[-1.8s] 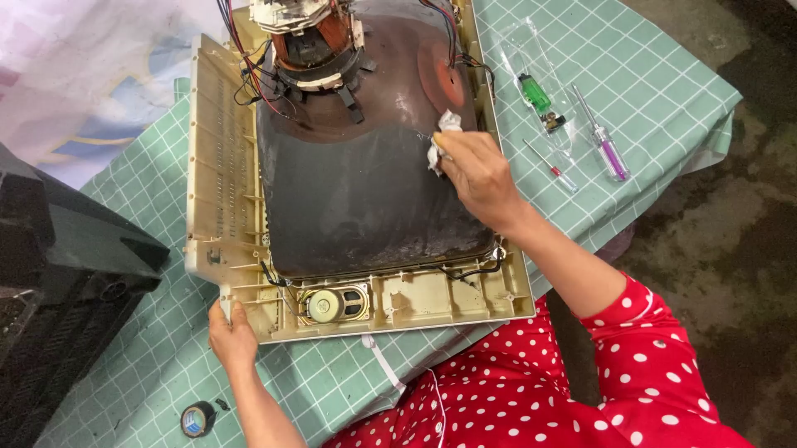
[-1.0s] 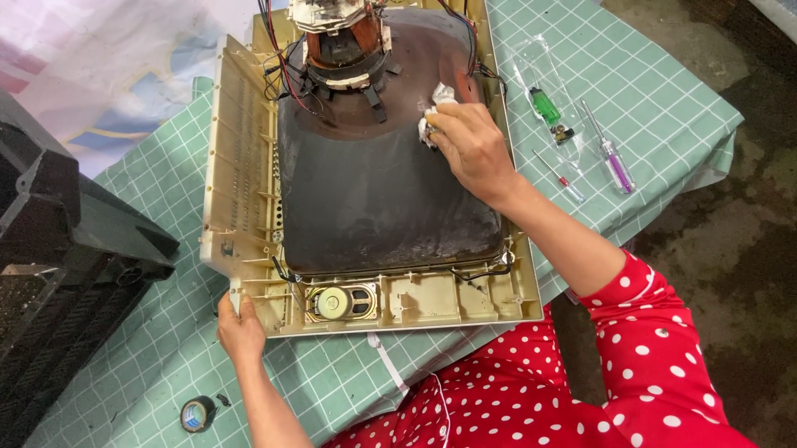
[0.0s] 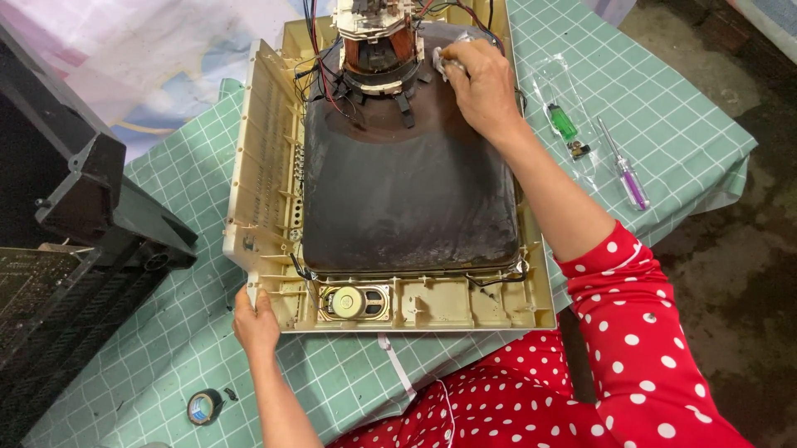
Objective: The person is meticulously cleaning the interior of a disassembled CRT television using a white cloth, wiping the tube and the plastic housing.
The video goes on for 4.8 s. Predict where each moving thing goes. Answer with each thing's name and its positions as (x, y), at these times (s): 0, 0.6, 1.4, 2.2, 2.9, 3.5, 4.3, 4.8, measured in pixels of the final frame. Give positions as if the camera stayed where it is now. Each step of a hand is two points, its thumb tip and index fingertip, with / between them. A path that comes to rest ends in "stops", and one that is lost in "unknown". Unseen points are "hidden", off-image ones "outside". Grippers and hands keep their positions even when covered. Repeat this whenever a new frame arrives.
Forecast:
white cleaning cloth: (446, 56) (417, 83) (431, 97) (452, 126) (453, 129) (376, 142) (453, 165) (470, 79)
right hand: (450, 67)/(444, 57) (422, 89)/(421, 79) (433, 103)/(436, 97) (458, 119)/(462, 109) (447, 140)/(457, 122) (379, 154)/(381, 140) (450, 177)/(457, 160) (468, 91)/(472, 75)

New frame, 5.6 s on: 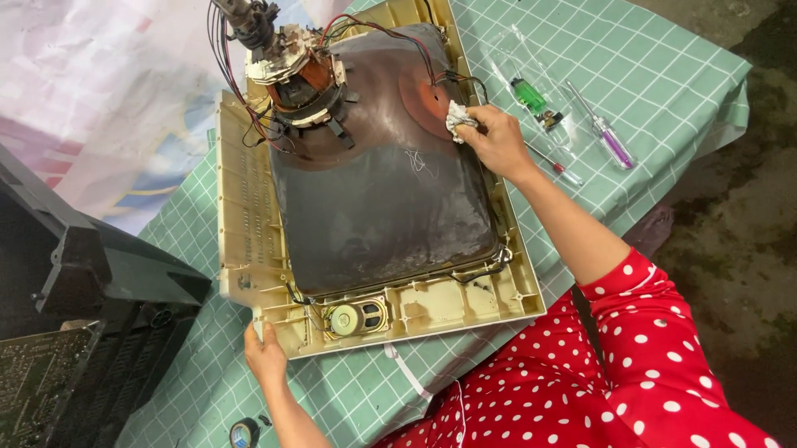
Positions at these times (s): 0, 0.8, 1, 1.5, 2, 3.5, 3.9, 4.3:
white cleaning cloth: (460, 121) (465, 168) (471, 207) (463, 191) (452, 186) (445, 247) (438, 247) (434, 248)
right hand: (457, 128)/(459, 123) (464, 178)/(465, 162) (470, 218)/(471, 197) (464, 201)/(465, 186) (454, 196)/(453, 178) (448, 255)/(445, 252) (442, 252)/(439, 248) (439, 255)/(440, 254)

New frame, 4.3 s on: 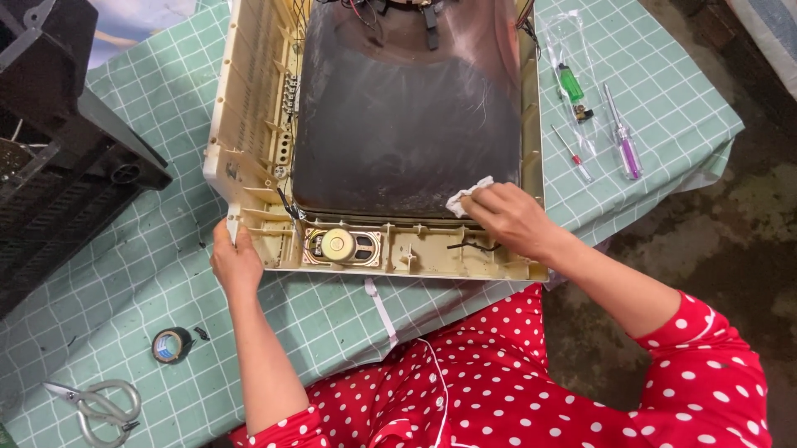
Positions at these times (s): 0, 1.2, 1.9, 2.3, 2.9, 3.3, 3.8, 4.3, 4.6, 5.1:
white cleaning cloth: (466, 198) (463, 200) (433, 204) (369, 209) (360, 198) (385, 197) (318, 191) (330, 196) (311, 204) (379, 198)
right hand: (470, 206)/(468, 205) (466, 209)/(469, 208) (439, 213)/(442, 209) (379, 219)/(380, 214) (367, 207)/(371, 203) (396, 205)/(395, 201) (332, 192)/(335, 190) (344, 198)/(349, 197) (326, 207)/(328, 205) (386, 206)/(381, 198)

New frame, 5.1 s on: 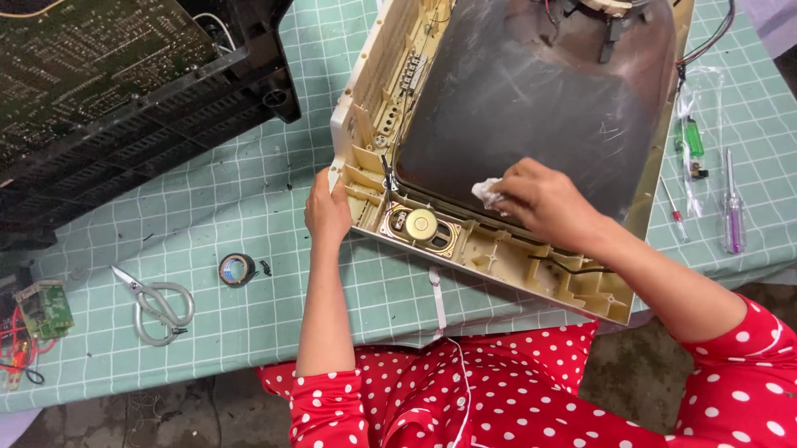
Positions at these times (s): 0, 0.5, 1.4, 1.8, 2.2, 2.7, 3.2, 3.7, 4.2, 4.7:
white cleaning cloth: (489, 193) (558, 137) (446, 209) (439, 210) (437, 209) (440, 218) (424, 199) (427, 185) (437, 174) (440, 165)
left hand: (337, 184)/(333, 170) (337, 185)/(332, 172) (430, 222)/(430, 198) (418, 216)/(417, 207) (409, 212)/(408, 206) (432, 209)/(437, 183) (409, 194)/(409, 185) (403, 194)/(387, 175) (423, 196)/(410, 162) (427, 212)/(421, 184)
right hand: (495, 203)/(492, 194) (567, 136)/(569, 126) (456, 206)/(451, 200) (458, 202)/(453, 194) (462, 188)/(457, 187) (450, 194)/(451, 194) (430, 202)/(435, 154) (452, 175)/(447, 136) (455, 159)/(452, 122) (472, 143)/(471, 105)

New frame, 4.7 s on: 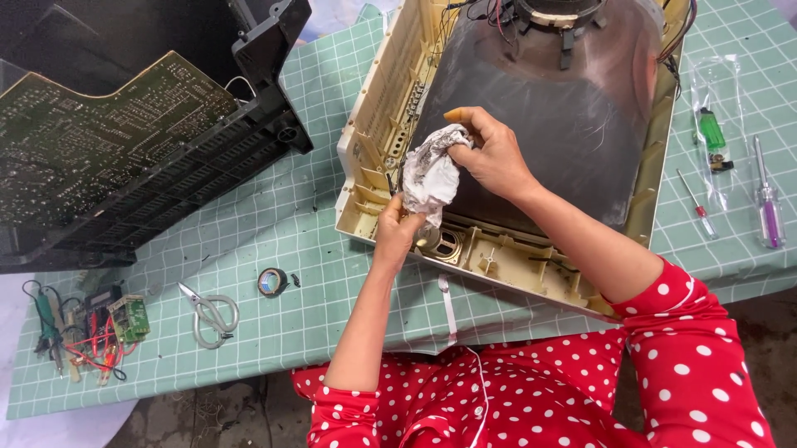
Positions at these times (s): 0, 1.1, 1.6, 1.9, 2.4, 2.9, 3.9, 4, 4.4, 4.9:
white cleaning cloth: (432, 173) (421, 186) (407, 197) (413, 190) (418, 205) (418, 199) (432, 188) stops
left hand: (427, 217)/(420, 192) (427, 191)/(422, 178) (402, 182)/(398, 173) (412, 191)/(404, 174) (376, 181)/(387, 168) (403, 191)/(380, 166) (420, 189)/(418, 190) (431, 191)/(422, 181) (421, 193)/(416, 187) (403, 186)/(398, 178)
right hand: (456, 150)/(451, 117) (431, 170)/(422, 134) (409, 191)/(419, 184) (421, 181)/(417, 170) (438, 185)/(426, 189) (438, 170)/(433, 140) (441, 178)/(434, 169) (437, 180)/(431, 173) (440, 176)/(433, 169) (442, 175)/(436, 167)

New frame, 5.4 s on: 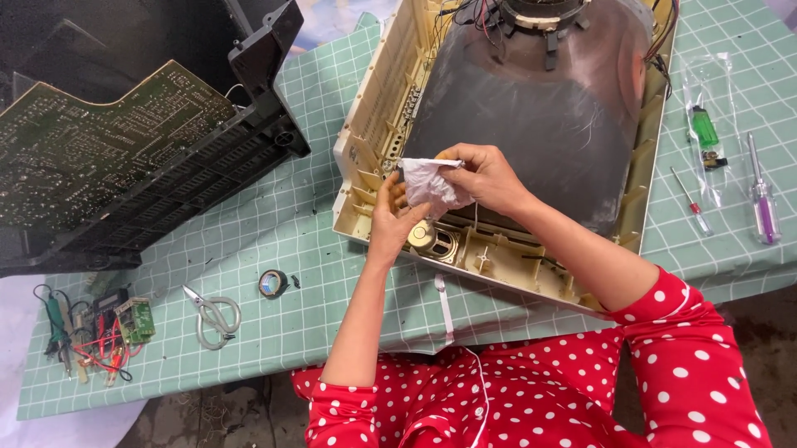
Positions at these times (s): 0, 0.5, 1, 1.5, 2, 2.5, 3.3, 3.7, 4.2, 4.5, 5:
white cleaning cloth: (433, 184) (433, 203) (421, 207) (415, 201) (435, 198) (447, 214) (436, 196) (534, 80) (477, 90) (454, 59) (459, 34)
left hand: (430, 207)/(395, 174) (435, 199)/(430, 198) (418, 196)/(431, 201) (424, 206)/(426, 202) (412, 218)/(417, 199) (426, 212)/(450, 211) (444, 210)/(445, 199) (415, 218)/(405, 199) (428, 226)/(418, 211) (419, 227)/(412, 211) (419, 226)/(416, 212)
right hand: (440, 170)/(434, 165) (448, 182)/(428, 174) (452, 219)/(433, 214) (440, 229)/(429, 216) (462, 203)/(456, 202) (468, 208)/(462, 204) (446, 212)/(442, 198) (540, 92)/(541, 75) (457, 131)/(462, 93) (429, 98)/(445, 53) (428, 69)/(461, 23)

